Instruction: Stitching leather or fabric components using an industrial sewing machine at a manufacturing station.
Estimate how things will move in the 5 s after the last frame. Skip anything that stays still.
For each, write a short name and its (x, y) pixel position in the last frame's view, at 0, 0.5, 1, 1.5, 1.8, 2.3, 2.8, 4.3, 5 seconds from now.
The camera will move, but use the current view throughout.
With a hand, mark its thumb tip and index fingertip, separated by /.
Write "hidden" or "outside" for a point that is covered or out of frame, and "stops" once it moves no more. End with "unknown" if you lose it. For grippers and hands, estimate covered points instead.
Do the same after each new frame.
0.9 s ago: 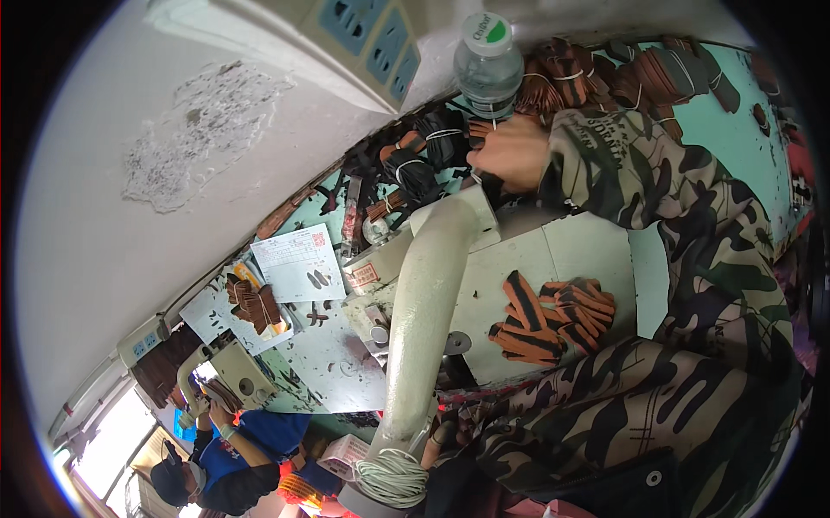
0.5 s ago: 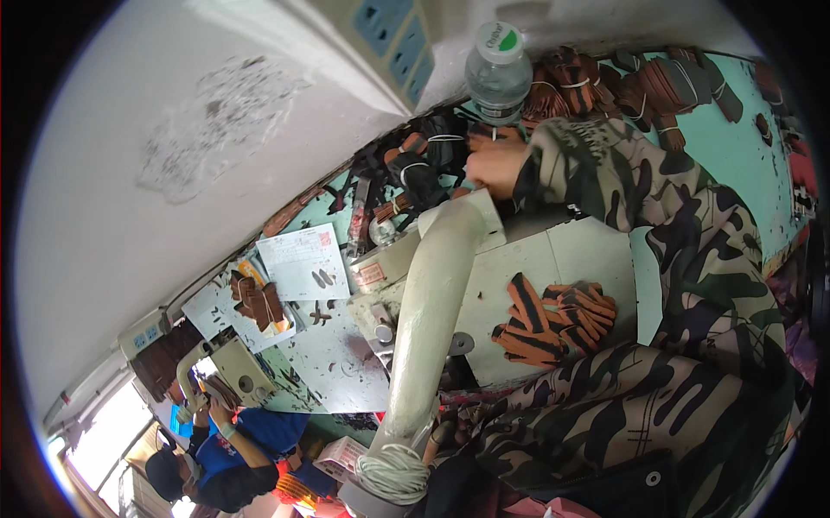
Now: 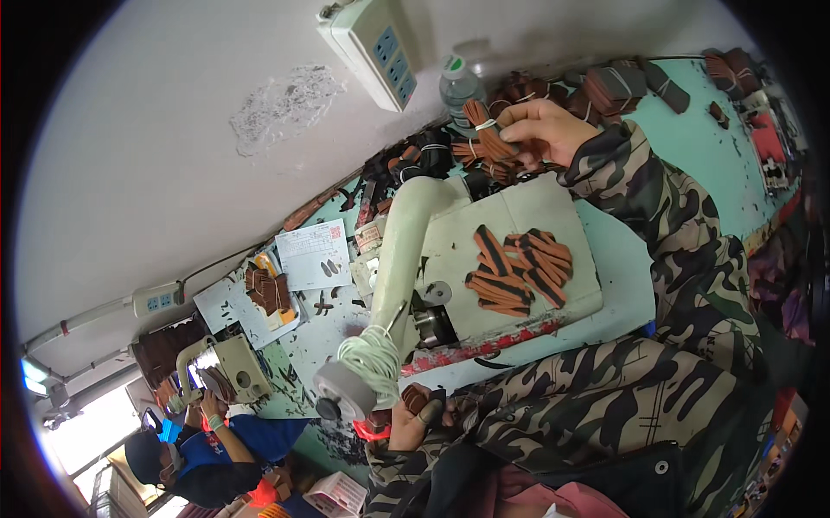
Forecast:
banded bundle of brown leather strips: (488, 129) (550, 198) (511, 432) (529, 455) (544, 244) hidden hidden hidden hidden
banded bundle of brown and black leather strips: (405, 159) (405, 159) hidden hidden hidden hidden (380, 166) (307, 292) (158, 285)
loose stack of brown leather pieces: (415, 400) (444, 428) (444, 436) (454, 466) (476, 428) hidden hidden (148, 420) (142, 497)
left hand: (437, 404)/(430, 399) (464, 438)/(458, 423) (493, 443)/(493, 426) (501, 475)/(505, 454) (492, 434)/(499, 424) (419, 396)/(426, 394) (406, 391)/(415, 387) (165, 447)/(163, 427) (141, 513)/(131, 502)
right hand: (503, 137)/(500, 143) (575, 214)/(538, 215) (551, 438)/(527, 412) (560, 466)/(548, 429) (580, 268)/(568, 236) (399, 171)/(396, 162) (364, 178)/(363, 171) (166, 464)/(195, 456) outside

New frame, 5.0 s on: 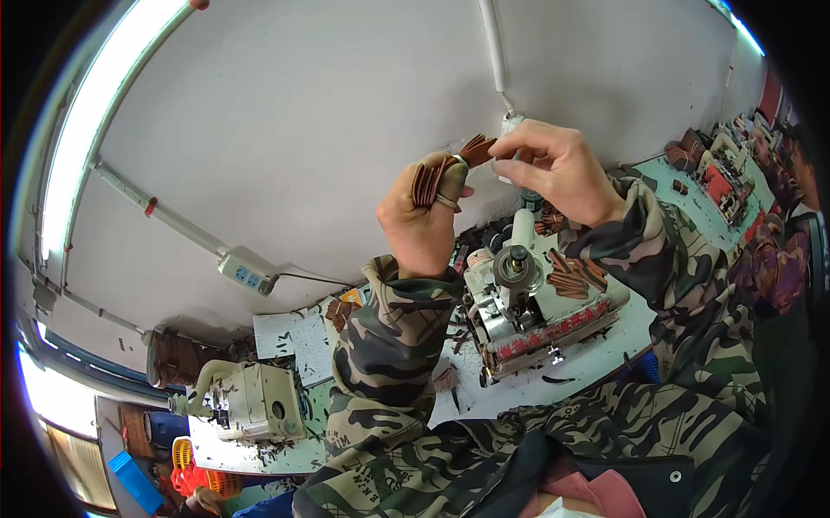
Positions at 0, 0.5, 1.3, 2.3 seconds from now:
banded bundle of brown and black leather strips: (467, 157) (490, 163) (586, 272) (586, 272)
loose stack of brown leather pieces: (427, 184) (461, 169) (515, 355) (519, 403)
left hand: (454, 167)/(452, 158) (497, 157)/(494, 151) (527, 347)/(530, 348) (522, 414)/(513, 396)
right hand: (502, 165)/(496, 150) (536, 151)/(534, 140) (566, 317)/(567, 308) (522, 398)/(520, 392)

